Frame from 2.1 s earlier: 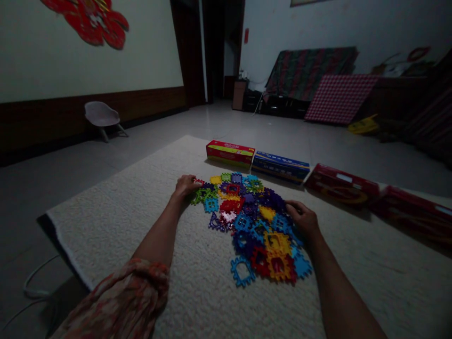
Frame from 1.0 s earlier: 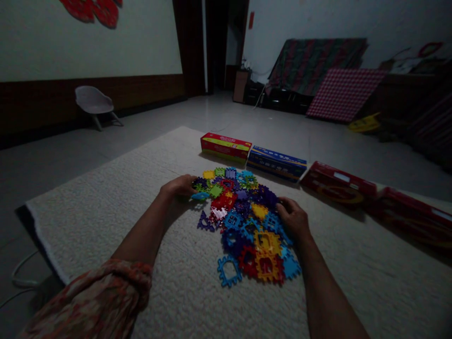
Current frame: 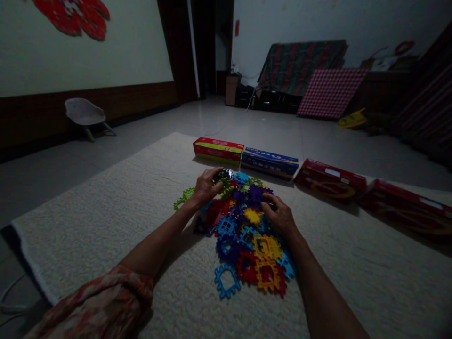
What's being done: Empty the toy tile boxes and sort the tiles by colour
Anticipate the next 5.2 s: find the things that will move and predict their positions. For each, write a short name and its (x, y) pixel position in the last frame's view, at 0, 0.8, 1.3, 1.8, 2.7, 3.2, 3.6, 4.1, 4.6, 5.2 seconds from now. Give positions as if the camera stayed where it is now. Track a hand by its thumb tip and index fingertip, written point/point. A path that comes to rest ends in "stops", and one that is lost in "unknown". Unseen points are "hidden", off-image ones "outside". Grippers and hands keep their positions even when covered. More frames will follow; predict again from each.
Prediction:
pile of colourful toy tiles: (244, 221) (245, 223) (243, 226) (243, 224) (249, 229) (251, 235) (249, 231) (249, 231) (252, 230) (252, 237)
left hand: (221, 184)/(224, 169) (211, 184)/(214, 180) (196, 181)/(199, 177) (196, 194)/(199, 191) (242, 201)/(245, 195) (247, 204)/(252, 200) (226, 168)/(230, 169) (238, 175)/(235, 173) (245, 186)/(246, 175) (242, 274)/(252, 243)
right hand: (262, 202)/(261, 197) (264, 203)/(264, 197) (273, 197)/(271, 193) (285, 217)/(285, 214) (271, 245)/(279, 227) (277, 242)/(283, 226) (285, 241)/(286, 229) (289, 241)/(292, 228) (289, 240)/(290, 227) (277, 252)/(285, 238)

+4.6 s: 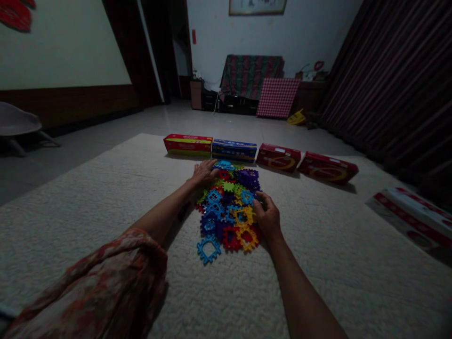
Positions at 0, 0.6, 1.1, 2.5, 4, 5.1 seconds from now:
pile of colourful toy tiles: (227, 204) (227, 205) (227, 201) (226, 193) stops
yellow square frame tile: hidden hidden hidden (283, 182) (309, 188) (309, 185)
left hand: (217, 170)/(217, 162) (222, 233)/(227, 209) (220, 251)/(230, 221) (253, 196)/(262, 190) (261, 199)/(259, 202) (260, 186)/(260, 190)
right hand: (254, 201)/(255, 193) (247, 211)/(252, 202) (236, 245)/(243, 210) (285, 185)/(286, 180) (314, 193)/(306, 191) (266, 191)/(260, 189)

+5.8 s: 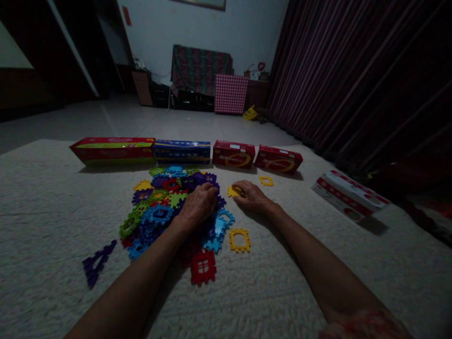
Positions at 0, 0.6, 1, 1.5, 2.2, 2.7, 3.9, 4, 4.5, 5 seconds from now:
solid yellow tile: (233, 191) (267, 179) (265, 180) (269, 178) (277, 181) (277, 181) hidden hidden hidden hidden
yellow tile with round hole: (239, 240) (239, 240) (239, 240) (239, 240) (239, 240) (229, 242) (262, 181) (266, 180) (278, 178) (278, 178)
left hand: (214, 196)/(218, 193) (213, 197)/(218, 194) (213, 197)/(217, 194) (213, 197)/(218, 195) (214, 198)/(217, 196) (213, 198)/(217, 197) (221, 203)/(223, 207) unknown
right hand: (236, 198)/(231, 188) (268, 182)/(263, 175) (262, 184)/(261, 177) (267, 181)/(264, 176) (248, 207)/(248, 206) (237, 246)/(233, 240) (264, 192)/(257, 179) unknown

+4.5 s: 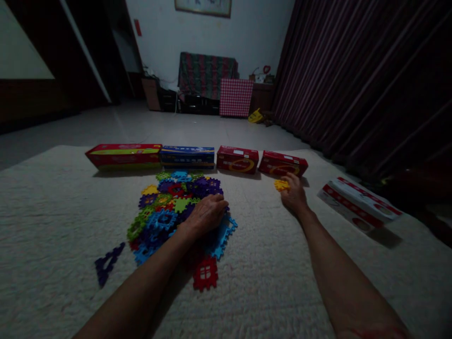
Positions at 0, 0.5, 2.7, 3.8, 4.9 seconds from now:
left hand: (223, 208)/(227, 211) (208, 196)/(210, 197) unknown
right hand: (283, 191)/(278, 180) (220, 177)/(215, 175) (241, 193)/(237, 185) (229, 197)/(226, 190) (166, 200)/(162, 200)

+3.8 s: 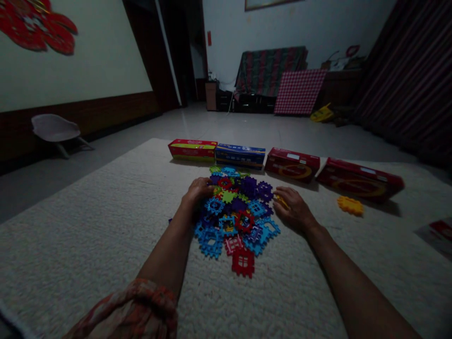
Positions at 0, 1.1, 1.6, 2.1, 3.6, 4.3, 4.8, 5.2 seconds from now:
pile of colourful toy tiles: (233, 211) (233, 211) (233, 211) (233, 211) (225, 212) stops
yellow toy tile: hidden (212, 190) (214, 192) (216, 188) (299, 202) (298, 208) stops
left hand: (212, 188)/(213, 184) (209, 187)/(212, 183) (209, 186)/(214, 182) (213, 181)/(217, 177) (237, 211)/(239, 204) (240, 209)/(238, 209) (239, 210)/(238, 211) (238, 203)/(239, 206)
right hand: (275, 202)/(272, 193) (216, 191)/(213, 190) (219, 194)/(217, 193) (220, 188)/(217, 184) (296, 201)/(305, 193) (252, 213)/(248, 208) (252, 213)/(249, 213) (253, 204)/(248, 203)

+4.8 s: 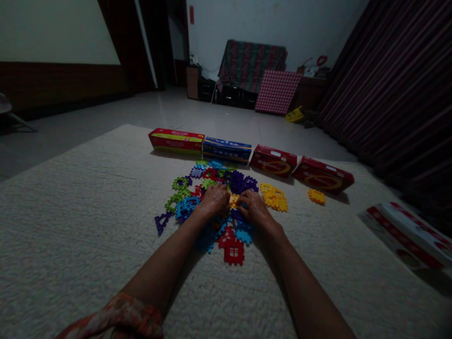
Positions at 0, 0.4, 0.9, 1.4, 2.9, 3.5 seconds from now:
yellow toy tile: (234, 201) (235, 193) (242, 190) (240, 188) (277, 199) (277, 199)
yellow toy tile: hidden hidden hidden hidden (218, 223) (221, 214)
left hand: (227, 203)/(226, 205) (228, 198)/(228, 199) (234, 193)/(234, 195) (238, 193)/(236, 191) (218, 207)/(222, 209) (215, 215)/(222, 207)
right hand: (239, 206)/(236, 206) (241, 198)/(236, 197) (248, 187)/(245, 185) (244, 190)/(243, 185) (239, 215)/(235, 212) (225, 215)/(225, 214)

